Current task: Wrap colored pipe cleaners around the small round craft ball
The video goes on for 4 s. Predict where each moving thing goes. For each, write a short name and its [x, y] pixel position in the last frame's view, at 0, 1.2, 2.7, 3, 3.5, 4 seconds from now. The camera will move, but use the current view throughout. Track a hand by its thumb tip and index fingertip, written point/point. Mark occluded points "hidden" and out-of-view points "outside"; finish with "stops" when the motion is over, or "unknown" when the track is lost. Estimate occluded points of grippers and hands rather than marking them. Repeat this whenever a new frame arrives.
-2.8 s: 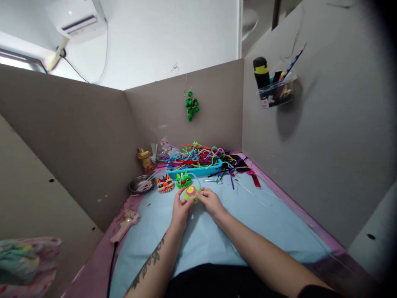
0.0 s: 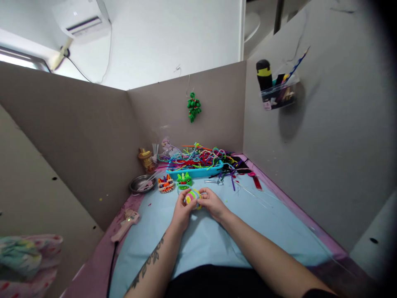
left hand: [196, 200]/[190, 191] [194, 200]/[192, 192] [198, 203]/[188, 188] [199, 203]/[191, 191] [202, 209]/[194, 190] [200, 206]/[191, 191]

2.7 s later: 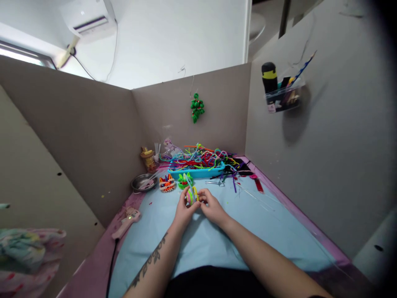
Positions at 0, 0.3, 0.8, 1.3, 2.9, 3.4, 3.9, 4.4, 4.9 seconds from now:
multicolored pipe cleaner craft ball: [192, 196] [193, 198] [197, 199] [195, 198] [194, 198] [197, 201] [200, 204] [201, 205] [203, 206]
light blue pipe cleaner: [190, 184] [192, 188] [198, 188] [196, 193] [195, 189] [204, 186] [207, 187] [206, 188] [208, 193]
left hand: [199, 203]/[190, 187] [200, 203]/[193, 190] [204, 209]/[196, 190] [201, 206]/[193, 190] [200, 203]/[193, 190] [201, 206]/[196, 192] [203, 211]/[202, 196] [204, 209]/[203, 196] [206, 212]/[206, 198]
right hand: [200, 205]/[198, 196] [200, 198]/[202, 193] [200, 201]/[204, 193] [200, 202]/[204, 193] [199, 198]/[203, 194] [207, 192]/[206, 189] [211, 187]/[212, 189] [211, 188]/[211, 190] [207, 194]/[208, 196]

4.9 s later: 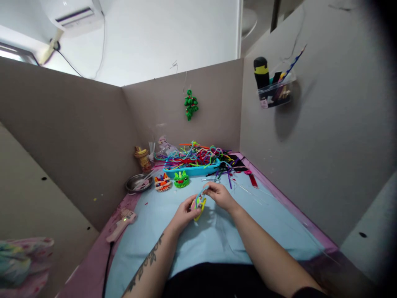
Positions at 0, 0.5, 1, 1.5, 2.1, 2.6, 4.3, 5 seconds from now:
multicolored pipe cleaner craft ball: [199, 204] [195, 202] [191, 201] [190, 201] [188, 189] [192, 180] [206, 177] [189, 147]
light blue pipe cleaner: [203, 191] [202, 193] [208, 202] [206, 203] [207, 196] [210, 183] [219, 171] [191, 135]
left hand: [202, 211]/[202, 196] [201, 209]/[196, 192] [196, 204]/[190, 191] [190, 197]/[184, 189] [190, 187]/[186, 182] [195, 178]/[192, 175] [201, 173]/[202, 174] [194, 152]/[190, 139]
right hand: [203, 192]/[204, 194] [199, 192]/[201, 197] [195, 197]/[198, 200] [194, 207]/[196, 200] [190, 195]/[195, 191] [194, 182]/[201, 181] [210, 174]/[213, 176] [191, 142]/[195, 142]

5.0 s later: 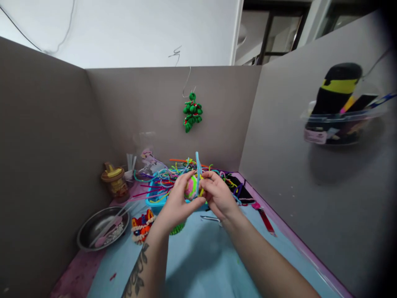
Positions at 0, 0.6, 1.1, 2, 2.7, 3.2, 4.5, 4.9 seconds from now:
multicolored pipe cleaner craft ball: [194, 188] [183, 187] [185, 193] [186, 191] [185, 187] [186, 188] [184, 182] [184, 184]
light blue pipe cleaner: [198, 167] [185, 168] [204, 182] [196, 182] [194, 177] [193, 179] [191, 170] [191, 166]
left hand: [203, 199]/[196, 173] [191, 202]/[190, 177] [193, 210]/[194, 185] [196, 208]/[195, 180] [194, 199]/[190, 177] [195, 202]/[191, 178] [186, 185]/[182, 174] [184, 181]/[184, 177]
right hand: [200, 182]/[204, 178] [204, 175]/[202, 169] [205, 174]/[201, 176] [193, 183]/[191, 184] [191, 181]/[191, 174] [193, 179]/[193, 183] [192, 181]/[194, 181] [191, 183]/[193, 182]

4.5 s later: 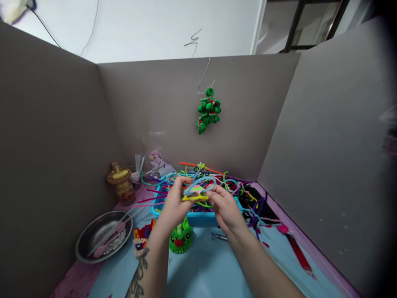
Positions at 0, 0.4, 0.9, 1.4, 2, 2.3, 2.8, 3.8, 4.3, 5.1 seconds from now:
multicolored pipe cleaner craft ball: [196, 194] [195, 195] [200, 197] [204, 202] [201, 184] [208, 183] [206, 186] [207, 193] [208, 194] [208, 197]
light blue pipe cleaner: [205, 179] [205, 174] [211, 185] [224, 193] [209, 176] [237, 188] [233, 200] [230, 185] [240, 185] [236, 181]
left hand: [198, 197]/[193, 183] [196, 192]/[196, 187] [195, 196]/[203, 189] [201, 203]/[209, 195] [197, 190]/[198, 175] [205, 197]/[209, 181] [200, 192]/[202, 182] [204, 195]/[201, 181] [208, 200]/[206, 181] [210, 202]/[214, 189]
right hand: [206, 193]/[208, 194] [204, 195]/[207, 194] [217, 192]/[215, 181] [234, 191]/[231, 191] [205, 191]/[208, 191] [214, 185]/[212, 184] [212, 189]/[211, 186] [214, 190]/[215, 190] [213, 188]/[214, 192] [211, 188]/[212, 191]

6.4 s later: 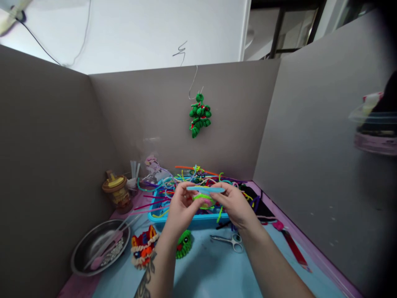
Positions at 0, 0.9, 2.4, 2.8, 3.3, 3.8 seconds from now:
light blue pipe cleaner: [207, 190] [231, 190] [181, 178] [186, 189] [183, 193] [180, 186]
left hand: [203, 198]/[194, 187] [208, 204]/[206, 193] [202, 195]/[197, 187] [204, 205]/[205, 192] [207, 196]/[194, 182] [195, 189]/[195, 195]
right hand: [209, 192]/[211, 192] [207, 195]/[208, 198] [209, 193]/[206, 184] [203, 200]/[199, 204] [210, 193]/[209, 195] [209, 191]/[213, 198]

